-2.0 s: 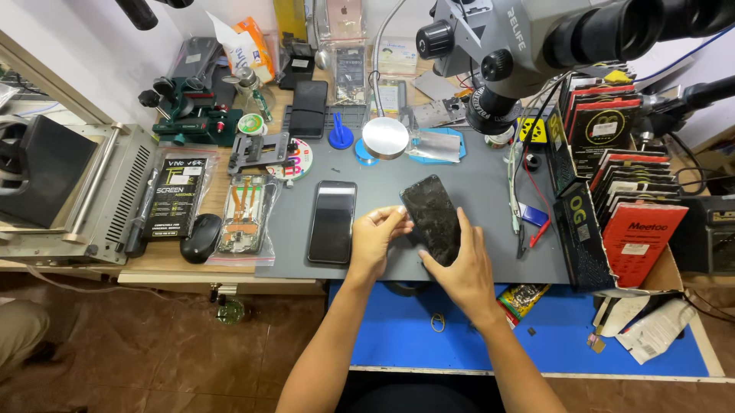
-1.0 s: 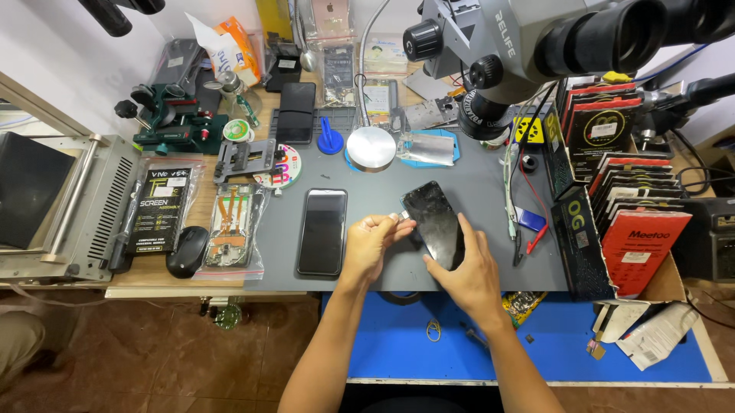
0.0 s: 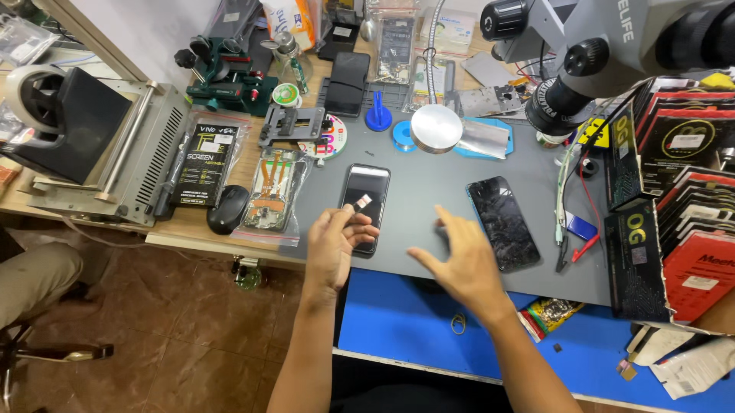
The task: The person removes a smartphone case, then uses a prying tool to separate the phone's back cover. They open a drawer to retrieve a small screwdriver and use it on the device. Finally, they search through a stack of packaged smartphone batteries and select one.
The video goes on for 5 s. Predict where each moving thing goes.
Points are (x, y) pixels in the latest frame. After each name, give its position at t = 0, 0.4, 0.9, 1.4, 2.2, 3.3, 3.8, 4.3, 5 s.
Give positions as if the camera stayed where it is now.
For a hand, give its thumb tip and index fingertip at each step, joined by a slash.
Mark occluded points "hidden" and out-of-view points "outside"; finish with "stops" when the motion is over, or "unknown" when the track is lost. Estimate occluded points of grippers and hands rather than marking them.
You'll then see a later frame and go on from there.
smartphone with cracked screen: (503, 223) (503, 223) (503, 223) (503, 223) (503, 223) (503, 223) (503, 223) (503, 223) (464, 216)
small SIM card tray: (362, 203) (308, 202) (343, 206) (392, 201) stops
smartphone in black case: (365, 206) (360, 205) (397, 198) (453, 215) (352, 179) (344, 67) (351, 65) stops
left hand: (350, 207)/(351, 218) (297, 207)/(299, 219) (331, 207)/(332, 216) (380, 202)/(375, 210) (368, 208)/(330, 174) (357, 90)/(327, 70) (368, 89)/(337, 71) (330, 166)/(329, 159) (385, 207)/(377, 199)
right hand: (410, 254)/(435, 210) (337, 236)/(369, 180) (394, 227)/(423, 197) (472, 219)/(452, 213) (350, 233)/(345, 200) (389, 248)/(380, 240) (394, 245)/(386, 238) (484, 228)/(487, 210) (456, 246)/(488, 206)

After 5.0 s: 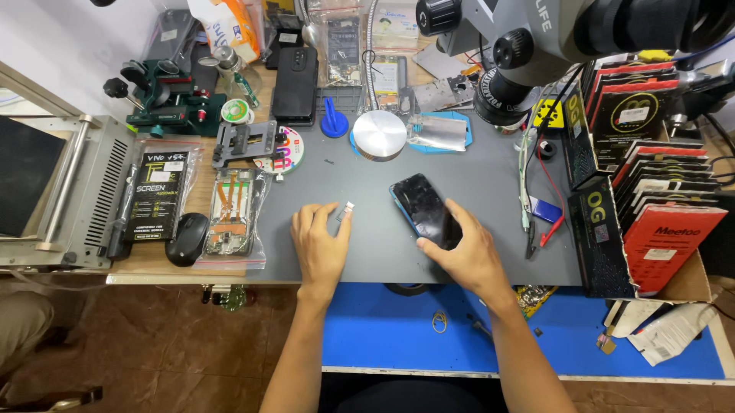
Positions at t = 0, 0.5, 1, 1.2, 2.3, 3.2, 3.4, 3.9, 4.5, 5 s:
smartphone with cracked screen: (426, 213) (417, 224) (418, 224) (419, 221) (399, 228) (389, 236) stops
blue prying tool: (544, 210) (544, 210) (544, 210) (544, 210) (546, 211) (443, 228) (443, 227) (439, 225) (441, 227) (433, 236)
left hand: (347, 214)/(337, 207) (383, 210)/(381, 190) (386, 215)/(383, 195) (394, 212)/(395, 202) (385, 234)/(374, 206) (357, 226)/(356, 225) stops
right hand: (421, 246)/(449, 200) (413, 253)/(428, 205) (414, 257)/(434, 205) (414, 257)/(438, 203) (543, 223)/(555, 207) (425, 232)/(424, 227) (425, 231)/(424, 229) (422, 228)/(420, 227) (425, 227)/(419, 227) (419, 230)/(414, 231)

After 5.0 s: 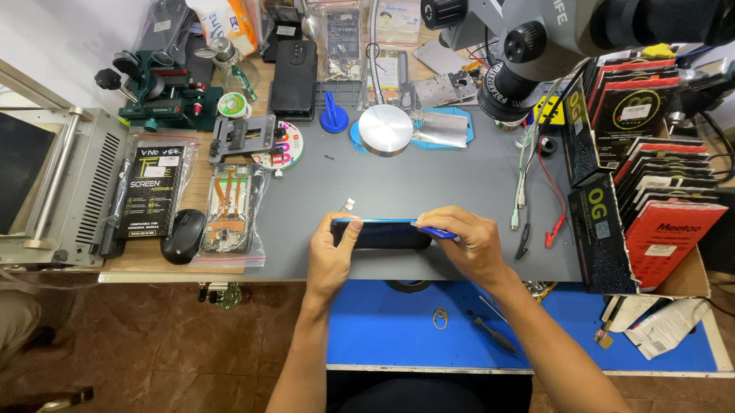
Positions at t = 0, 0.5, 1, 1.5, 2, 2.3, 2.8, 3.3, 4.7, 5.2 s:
smartphone with cracked screen: (386, 233) (385, 233) (387, 237) (384, 236) (379, 236) (378, 238) (381, 238) (371, 239) (384, 225) (400, 216)
blue prying tool: (436, 232) (425, 235) (437, 239) (422, 232) (410, 240) (399, 235) (410, 238) (384, 240) (425, 237) (464, 265)
left hand: (357, 217)/(360, 222) (355, 222)/(359, 229) (358, 220)/(361, 228) (356, 218)/(360, 227) (358, 218)/(361, 229) (358, 218)/(359, 230) (358, 218)/(359, 232) (357, 222)/(359, 236) (407, 224)/(385, 216) (412, 212)/(405, 198)
right hand: (422, 225)/(417, 227) (415, 226)/(412, 227) (416, 234)/(417, 233) (407, 229)/(405, 228) (402, 233)/(399, 231) (392, 229)/(388, 227) (399, 232)/(395, 231) (380, 230)/(378, 229) (405, 226)/(406, 219) (441, 235)/(443, 239)

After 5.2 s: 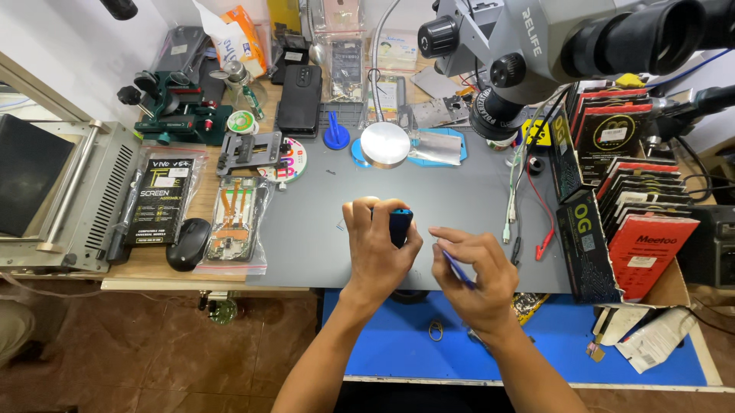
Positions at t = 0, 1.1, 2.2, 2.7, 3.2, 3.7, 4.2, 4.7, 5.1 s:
smartphone with cracked screen: (399, 227) (400, 230) (397, 231) (401, 243) (401, 242) (409, 242) (409, 240) (407, 237) (402, 237)
blue prying tool: (457, 268) (459, 232) (473, 243) (492, 255) (470, 259) (473, 245) (476, 207) stops
left hand: (410, 224)/(403, 210) (419, 235)/(382, 192) (426, 245)/(440, 198) (453, 255)/(440, 245) (455, 259)/(448, 233) (428, 248)/(375, 216) (366, 234)/(364, 218) (371, 226)/(362, 209) (398, 252)/(363, 201)
right hand: (436, 243)/(438, 247) (433, 226)/(436, 223) (452, 227)/(455, 228) (467, 244)/(471, 247) (457, 254)/(453, 247) (452, 240)/(450, 239) (458, 209)/(478, 184) (425, 258)/(423, 215) (419, 269)/(420, 234)

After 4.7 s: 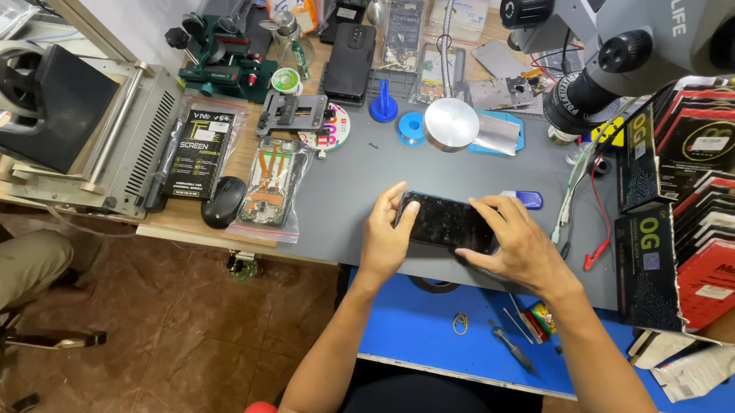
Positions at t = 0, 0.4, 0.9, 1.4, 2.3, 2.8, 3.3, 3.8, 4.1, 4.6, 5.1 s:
smartphone with cracked screen: (448, 223) (443, 222) (439, 223) (450, 218) (479, 208) (472, 217) (471, 219) (416, 215) (425, 214) (452, 203) (450, 199)
blue-edged phone back cover: hidden hidden (429, 232) (437, 241) (354, 195) (331, 197) stops
left hand: (411, 206)/(402, 187) (438, 238)/(406, 178) (437, 233)/(417, 187) (435, 234)/(419, 189) (338, 197)/(331, 172) (310, 178)/(312, 162) (323, 173)/(321, 153) (397, 217)/(396, 197) (405, 217)/(404, 196) (450, 220)/(440, 194) (460, 225)/(443, 187)
right hand: (463, 247)/(469, 202) (456, 258)/(461, 222) (458, 256)/(460, 224) (471, 245)/(473, 222) (513, 214)/(488, 197) (504, 220)/(487, 206) (502, 222)/(483, 210) (477, 233)/(476, 220) (487, 223)/(489, 212) (447, 242)/(460, 199) (460, 233)/(458, 202)

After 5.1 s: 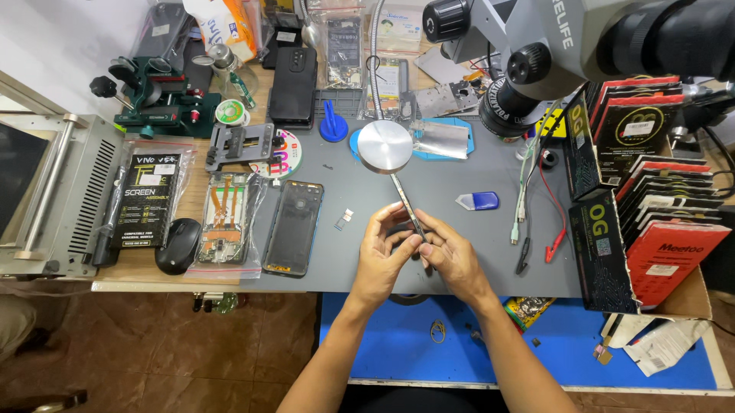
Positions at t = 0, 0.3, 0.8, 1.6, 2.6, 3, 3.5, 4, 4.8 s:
smartphone with cracked screen: (409, 211) (413, 216) (413, 216) (402, 225) (401, 219) (403, 210) (417, 190) (419, 188) (420, 207)
left hand: (421, 237)/(401, 201) (421, 235)/(398, 196) (415, 229)/(394, 192) (388, 224)/(416, 225) (400, 221)/(415, 208) (427, 234)/(384, 187) (444, 205)/(406, 168) (444, 198)/(406, 169) (424, 207)/(414, 183)
right hand: (424, 244)/(419, 212) (439, 231)/(419, 209) (435, 229)/(418, 209) (417, 253)/(418, 215) (418, 239)/(414, 209) (424, 243)/(427, 220) (444, 201)/(439, 186) (443, 194)/(437, 181) (449, 208)/(442, 199)

